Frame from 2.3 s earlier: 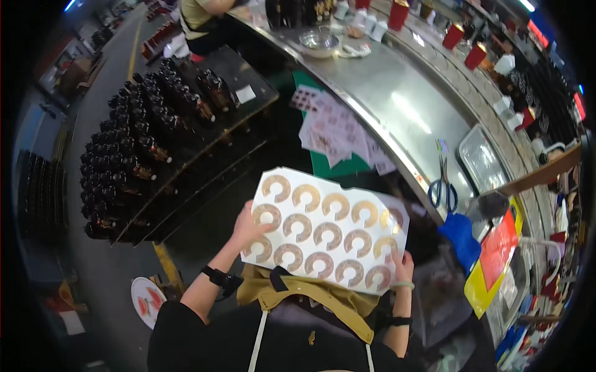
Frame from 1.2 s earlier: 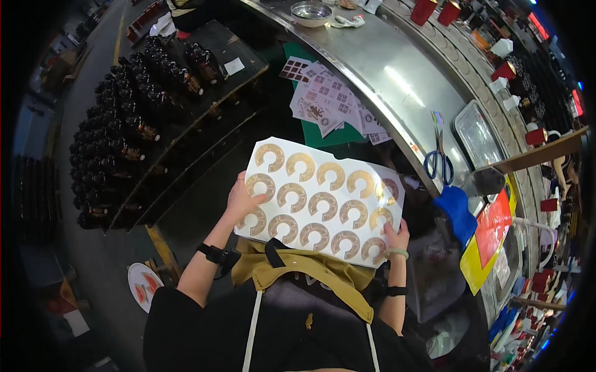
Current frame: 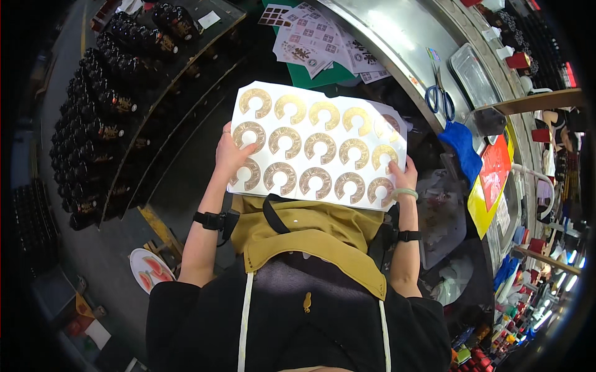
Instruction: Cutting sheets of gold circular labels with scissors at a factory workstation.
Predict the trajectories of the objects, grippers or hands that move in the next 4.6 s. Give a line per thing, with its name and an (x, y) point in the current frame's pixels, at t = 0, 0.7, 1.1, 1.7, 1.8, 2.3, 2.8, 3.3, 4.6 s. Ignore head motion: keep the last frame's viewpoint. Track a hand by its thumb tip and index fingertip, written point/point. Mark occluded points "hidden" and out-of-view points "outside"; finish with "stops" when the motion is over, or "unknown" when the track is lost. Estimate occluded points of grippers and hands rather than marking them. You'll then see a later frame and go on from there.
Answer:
stack of white sheets with gold ring labels: (319, 147) (322, 147) (320, 146) (304, 150) (296, 138) (181, 106) (175, 99) (192, 95) (307, 153)
left hand: (255, 146)/(236, 125) (258, 147)/(239, 126) (257, 149)/(237, 128) (236, 145)/(233, 126) (221, 140)/(217, 122) (109, 170)/(119, 157) (107, 174)/(114, 165) (107, 162)/(120, 149) (231, 149)/(229, 136)
right hand: (391, 164)/(399, 154) (392, 164)/(399, 155) (394, 162)/(399, 154) (389, 137)/(379, 134) (387, 117)/(378, 115) (341, 29)/(323, 15) (341, 0)/(308, 5) (374, 8)/(343, 12) (382, 168)/(381, 161)

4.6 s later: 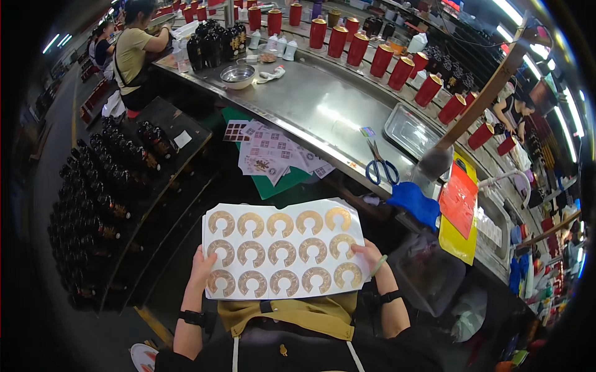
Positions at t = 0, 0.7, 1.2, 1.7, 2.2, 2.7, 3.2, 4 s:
stack of white sheets with gold ring labels: (282, 251) (294, 249) (292, 249) (291, 249) (292, 249) (290, 248) (288, 249) (251, 220)
left hand: (217, 255)/(213, 245) (235, 251)/(227, 244) (233, 251)/(229, 245) (227, 249)/(221, 239) (233, 217)/(227, 209) (227, 221)/(226, 213) (229, 251)/(222, 238) (202, 256)/(202, 255)
right hand: (352, 247)/(350, 241) (366, 242)/(361, 231) (361, 241)/(357, 231) (363, 240)/(359, 234) (362, 240)/(357, 233) (361, 240)/(356, 233) (359, 236)/(358, 225) (321, 193)/(315, 183)

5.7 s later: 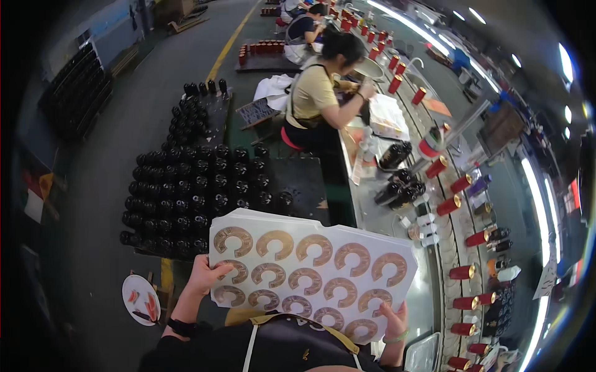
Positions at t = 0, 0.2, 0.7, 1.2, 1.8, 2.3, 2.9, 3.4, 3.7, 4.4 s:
stack of white sheets with gold ring labels: (307, 277) (253, 257) (208, 236) (208, 233) (248, 263) (310, 316) (327, 334) (298, 336) (300, 348) (310, 343)
left hand: (230, 268)/(229, 265) (187, 253)/(187, 252) (159, 239)/(161, 236) (160, 230)/(161, 227) (194, 228)/(194, 227) (254, 269)/(254, 266) (275, 323)/(273, 320) (266, 318)/(265, 315) (280, 326)/(284, 322) (287, 325)/(285, 318)
right hand: (380, 305)/(386, 293) (344, 290)/(355, 272) (290, 270)/(304, 254) (285, 277)/(302, 262) (313, 338)/(331, 325) outside/(361, 369) (371, 356)/(378, 348) (327, 356)/(330, 354) outside/(330, 368) (343, 367)/(352, 362)

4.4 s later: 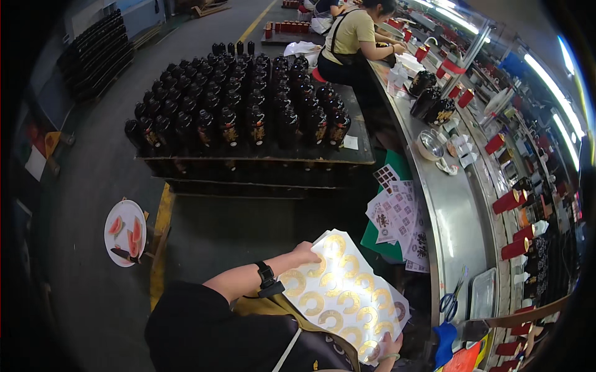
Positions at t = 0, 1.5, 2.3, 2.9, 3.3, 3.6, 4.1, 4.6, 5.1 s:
stack of white sheets with gold ring labels: (346, 296) (356, 297) (356, 305) (439, 282) (405, 286) (412, 283) (359, 300) (347, 297) (347, 299)
left hand: (319, 261)/(316, 255) (323, 259)/(328, 255) (323, 263)/(326, 261) (439, 267)/(449, 261) (405, 271)/(419, 261) (426, 289)/(436, 280) (348, 233)/(351, 237) (326, 237)/(329, 247) (317, 244)/(315, 237)
right hand: (386, 335)/(396, 328) (398, 334)/(400, 331) (394, 346)/(397, 342) (442, 317)/(438, 310) (448, 321)/(445, 307) (450, 314)/(445, 303) (396, 330)/(397, 324) (393, 324)/(393, 321) (393, 327)/(392, 325)

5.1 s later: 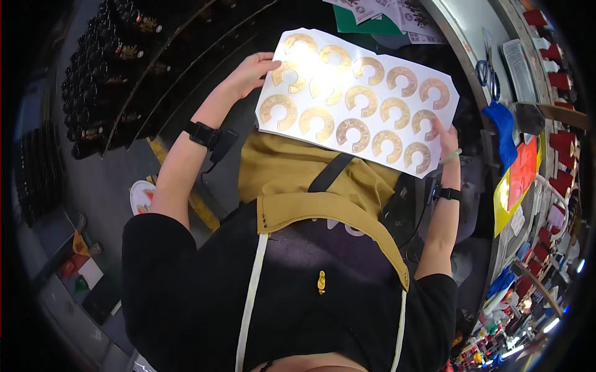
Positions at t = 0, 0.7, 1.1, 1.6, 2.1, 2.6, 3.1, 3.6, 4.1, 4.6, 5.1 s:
stack of white sheets with gold ring labels: (359, 101) (355, 101) (360, 101) (356, 104) (354, 98) (360, 86) (353, 91) (370, 79) (375, 70) (334, 78) (330, 77)
blue-handled scissors: (488, 67) (488, 67) (488, 67) (488, 67) (488, 67) (488, 67) (488, 67) (488, 67) (488, 67) (490, 72) (372, 128)
left hand: (278, 59)/(275, 54) (295, 131)/(272, 78) (297, 141)/(304, 101) (322, 140)/(327, 103) (315, 112)/(318, 109) (309, 64)/(309, 50) (271, 67)/(281, 60) (258, 51)/(265, 36) (276, 50)/(277, 43) (258, 57)/(259, 54) (261, 53)/(263, 48)
right hand: (434, 119)/(432, 118) (429, 120)/(426, 116) (429, 117)/(425, 116) (425, 116)/(423, 115) (431, 118)/(453, 113) (342, 114)/(338, 106) (374, 129)/(387, 102) (464, 132)/(473, 121) (452, 118)/(456, 113) (486, 74)/(494, 83) (372, 138)/(360, 149)

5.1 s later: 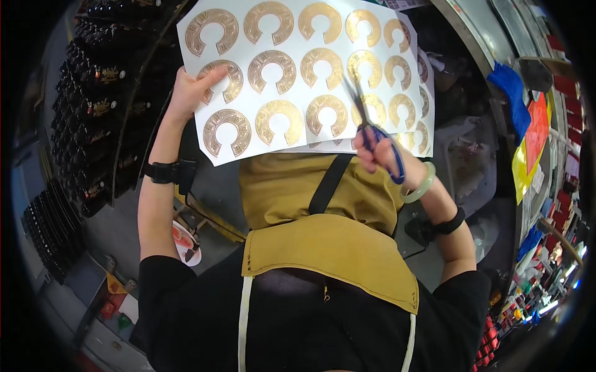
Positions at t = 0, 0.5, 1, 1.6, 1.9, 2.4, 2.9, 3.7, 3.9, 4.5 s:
stack of white sheets with gold ring labels: (309, 74) (314, 72) (319, 74) (313, 85) (308, 71) (310, 67) (310, 76) (313, 84) (313, 81) (309, 90)
blue-handled scissors: (368, 128) (327, 137) (342, 135) (333, 140) (327, 131) (322, 130) (324, 140) (326, 130) (322, 128) (319, 130)
left hand: (226, 72)/(228, 64) (231, 66)/(234, 58) (233, 77)/(235, 63) (227, 98)/(228, 84) (223, 93)/(225, 79) (221, 91)/(222, 76) (222, 92)/(223, 77) (219, 98)/(220, 81) (216, 96)/(218, 79) (217, 104)/(219, 88)
right hand: (370, 143)/(359, 152) (338, 124)/(314, 163) (340, 116)/(347, 167) (322, 129)/(342, 173) (322, 120)/(317, 154) (317, 121)/(319, 159) (322, 127)/(321, 168) (324, 120)/(311, 152) (311, 125)/(318, 155) (324, 113)/(309, 150)

